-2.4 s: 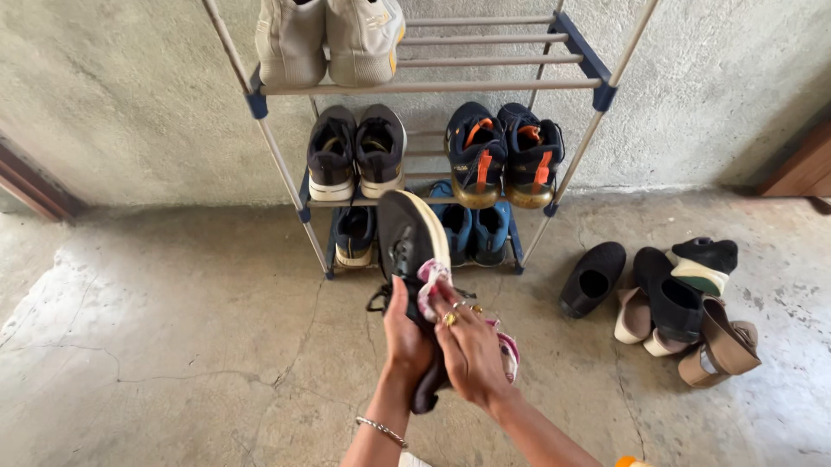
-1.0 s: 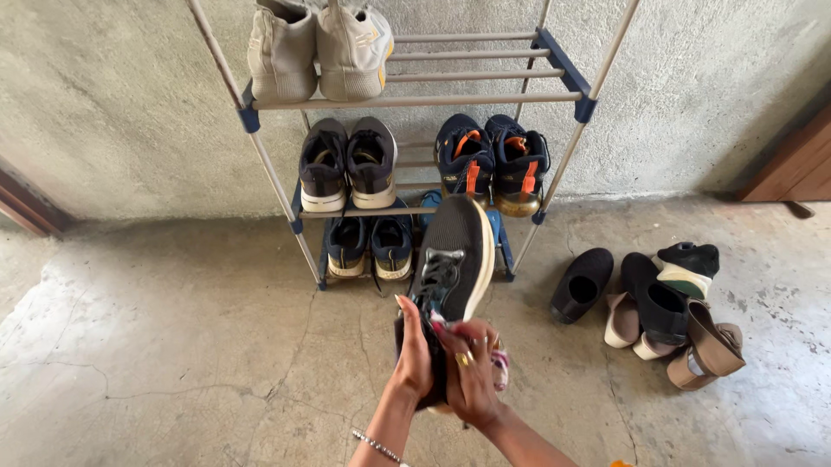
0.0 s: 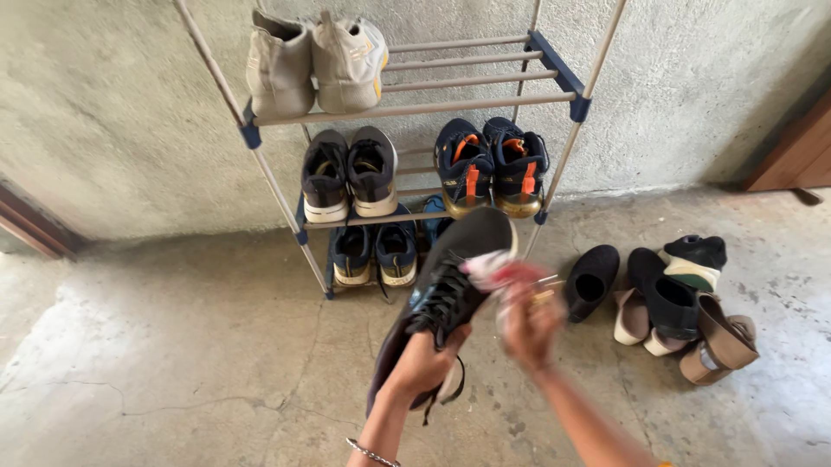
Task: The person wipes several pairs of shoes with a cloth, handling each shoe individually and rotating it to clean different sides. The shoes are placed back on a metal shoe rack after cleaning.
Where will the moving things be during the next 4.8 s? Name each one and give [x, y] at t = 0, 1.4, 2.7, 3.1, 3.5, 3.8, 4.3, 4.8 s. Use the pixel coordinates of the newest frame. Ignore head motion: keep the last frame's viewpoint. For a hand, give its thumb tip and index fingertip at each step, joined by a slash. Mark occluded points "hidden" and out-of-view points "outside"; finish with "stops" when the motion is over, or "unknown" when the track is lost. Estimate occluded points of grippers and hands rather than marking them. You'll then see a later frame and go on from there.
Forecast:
black sneaker with cream sole: [441, 298] [443, 291] [414, 310] [406, 303] [419, 317] [426, 318] [446, 315] [434, 237]
white and pink floral cloth: [500, 274] [506, 254] [447, 290] [424, 301] [467, 287] [487, 260] [523, 225] [474, 253]
left hand: [470, 330]/[470, 307] [418, 295]/[465, 297] [397, 303]/[438, 300] [380, 305]/[432, 295] [400, 314]/[432, 307] [410, 317]/[449, 306] [423, 316]/[462, 307] [381, 274]/[413, 245]
right hand: [517, 281]/[507, 266] [498, 265]/[492, 231] [456, 325]/[433, 296] [448, 331]/[424, 317] [482, 304]/[464, 296] [498, 274]/[484, 260] [522, 242]/[516, 224] [471, 286]/[469, 254]

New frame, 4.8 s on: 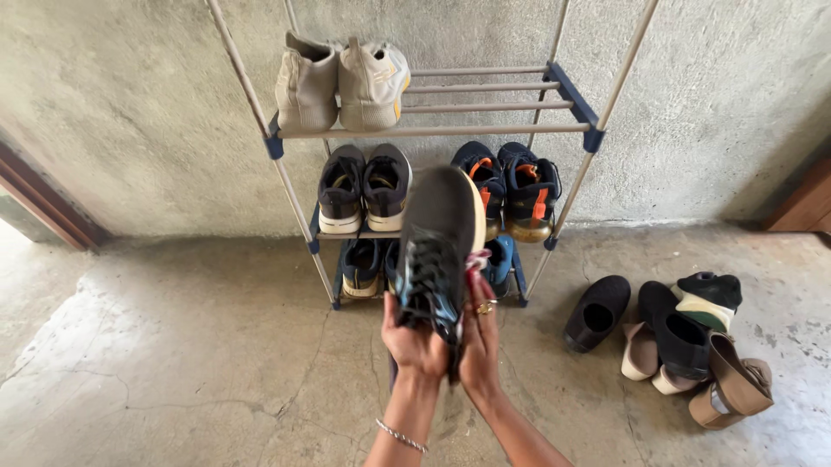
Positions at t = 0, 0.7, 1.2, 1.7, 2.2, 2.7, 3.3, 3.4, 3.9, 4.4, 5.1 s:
black sneaker with cream sole: [439, 257] [462, 131] [468, 98] [478, 91] [452, 80] [456, 89] [456, 89] [456, 89] [456, 89] [436, 88] [433, 95]
white and pink floral cloth: [478, 275] [520, 214] [495, 207] [487, 171] [464, 145] [543, 188] [626, 271] [618, 239] [480, 146] [456, 152] [546, 239]
left hand: [387, 289]/[419, 263] [423, 159]/[456, 133] [465, 110]/[477, 106] [437, 188]/[436, 147] [429, 176]/[427, 132] [436, 205]/[425, 157] [505, 248]/[501, 202] [501, 218]/[492, 170] [415, 183]/[412, 132] [407, 181]/[405, 132] [462, 266]/[461, 215]
right hand: [472, 307]/[473, 276] [470, 244]/[501, 212] [467, 190]/[521, 149] [470, 134]/[518, 113] [446, 113]/[491, 83] [539, 170]/[553, 139] [624, 259]/[635, 232] [614, 230]/[626, 202] [466, 131]/[486, 75] [448, 106]/[463, 82] [540, 224]/[548, 195]

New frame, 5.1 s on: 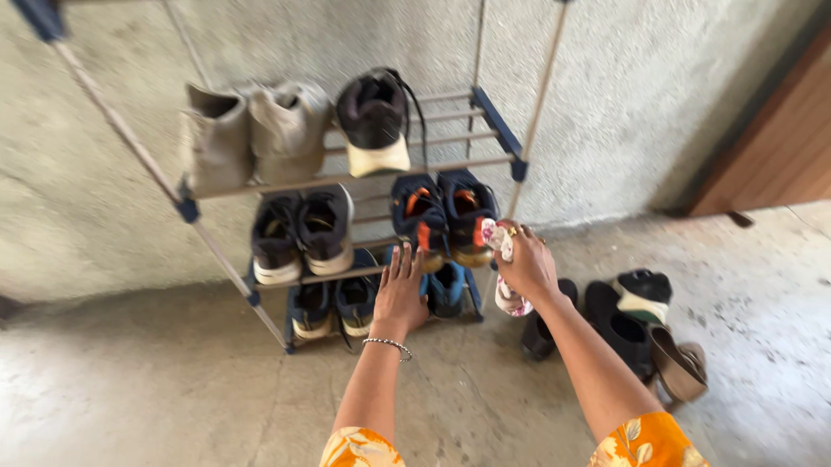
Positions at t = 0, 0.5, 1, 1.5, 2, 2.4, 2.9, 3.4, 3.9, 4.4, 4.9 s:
black sneaker with cream sole: [643, 296] [643, 296] [643, 296] [643, 296] [629, 285] [629, 280] [635, 279] [589, 299] [467, 368] [388, 402] [398, 425]
white and pink floral cloth: [504, 266] [573, 341] [618, 353] [640, 324] [622, 329] [619, 320] [606, 336] [606, 323] [490, 356] [421, 361] [424, 396]
left hand: [424, 300]/[417, 248] [480, 349]/[479, 303] [541, 357]/[543, 316] [562, 363]/[569, 324] [558, 357]/[561, 322] [552, 357]/[556, 324] [555, 361]/[559, 328] [562, 318]/[549, 295] [439, 307]/[439, 341] [346, 338]/[353, 367] [368, 344]/[388, 367]
right hand: [497, 252]/[501, 221] [573, 339]/[562, 314] [622, 343]/[631, 327] [646, 312]/[661, 279] [624, 326]/[633, 306] [615, 307]/[634, 278] [605, 319]/[618, 302] [590, 304]/[590, 292] [473, 321]/[465, 306] [414, 341]/[399, 332] [412, 340]/[413, 364]

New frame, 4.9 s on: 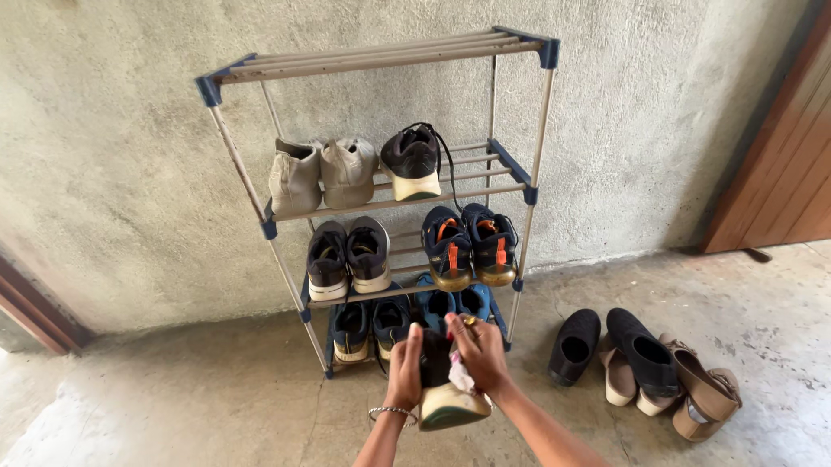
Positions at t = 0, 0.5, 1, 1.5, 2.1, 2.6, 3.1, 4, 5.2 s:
black sneaker with cream sole: [444, 376] [434, 378] [425, 385] [416, 389] [412, 377] [415, 380] [416, 371] [434, 358] [403, 335]
white and pink floral cloth: [462, 363] [456, 339] [439, 376] [431, 385] [438, 393] [446, 392] [456, 366] [467, 356] [443, 338]
left hand: [417, 326]/[431, 350] [415, 335]/[424, 355] [401, 352]/[412, 375] [388, 346]/[407, 373] [375, 346]/[396, 357] [372, 357]/[384, 388] [407, 369]/[410, 398] [453, 401]/[446, 420] [376, 340]/[419, 327]
right hand: [452, 317]/[453, 341] [470, 313]/[459, 317] [448, 389]/[440, 355] [429, 402]/[419, 382] [434, 401]/[423, 389] [449, 395]/[443, 380] [449, 374]/[445, 376] [447, 387]/[454, 362] [435, 370]/[437, 329]

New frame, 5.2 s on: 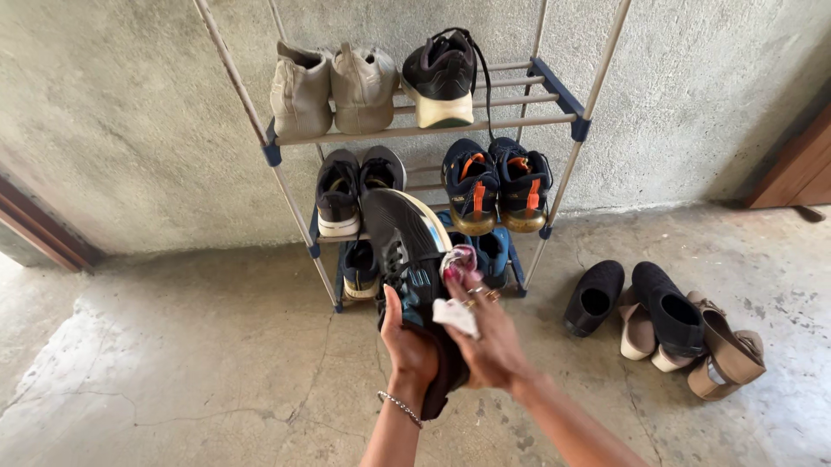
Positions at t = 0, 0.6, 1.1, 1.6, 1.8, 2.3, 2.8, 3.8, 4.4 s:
black sneaker with cream sole: [413, 285] [434, 289] [403, 278] [437, 279] [449, 284] [451, 295] [459, 290] [437, 296] [440, 308]
white and pink floral cloth: [457, 288] [485, 278] [434, 324] [439, 324] [460, 333] [453, 345] [481, 307] [464, 320] [479, 302]
left hand: [382, 287]/[430, 274] [425, 291]/[452, 286] [382, 283]/[427, 280] [407, 287]/[458, 294] [417, 291]/[458, 298] [411, 297]/[442, 296] [435, 296]/[468, 294] [398, 298]/[443, 289] [415, 305]/[440, 301]
right hand: [446, 321]/[451, 278] [485, 299]/[477, 276] [450, 364]/[438, 335] [446, 326]/[419, 310] [463, 333]/[455, 307] [450, 351]/[446, 327] [479, 312]/[469, 290] [479, 331]/[472, 314] [478, 304]/[467, 288]

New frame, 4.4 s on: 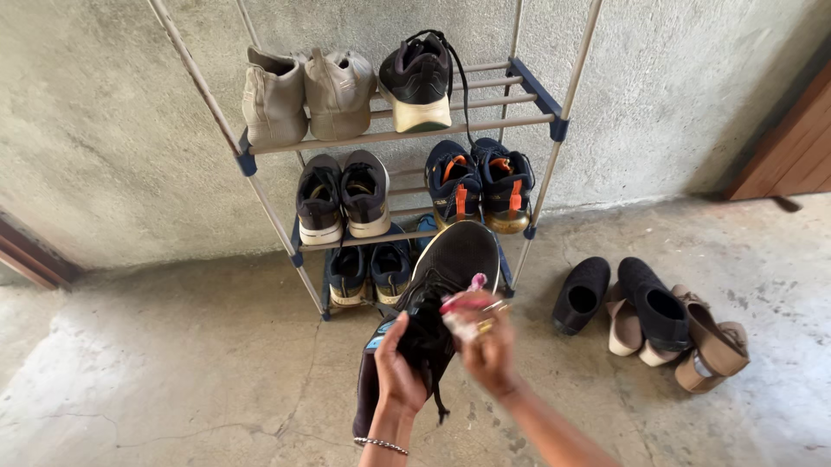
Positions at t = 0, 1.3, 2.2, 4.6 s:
black sneaker with cream sole: [428, 318] [409, 344] [403, 352] [402, 355]
white and pink floral cloth: [467, 311] [478, 287] [472, 274] [454, 299]
left hand: [403, 316]/[428, 311] [441, 347]/[446, 339] [457, 361]/[451, 337] [447, 358]/[448, 342]
right hand: [467, 313]/[455, 298] [480, 298]/[475, 277] [465, 292]/[453, 288] [441, 317]/[436, 316]

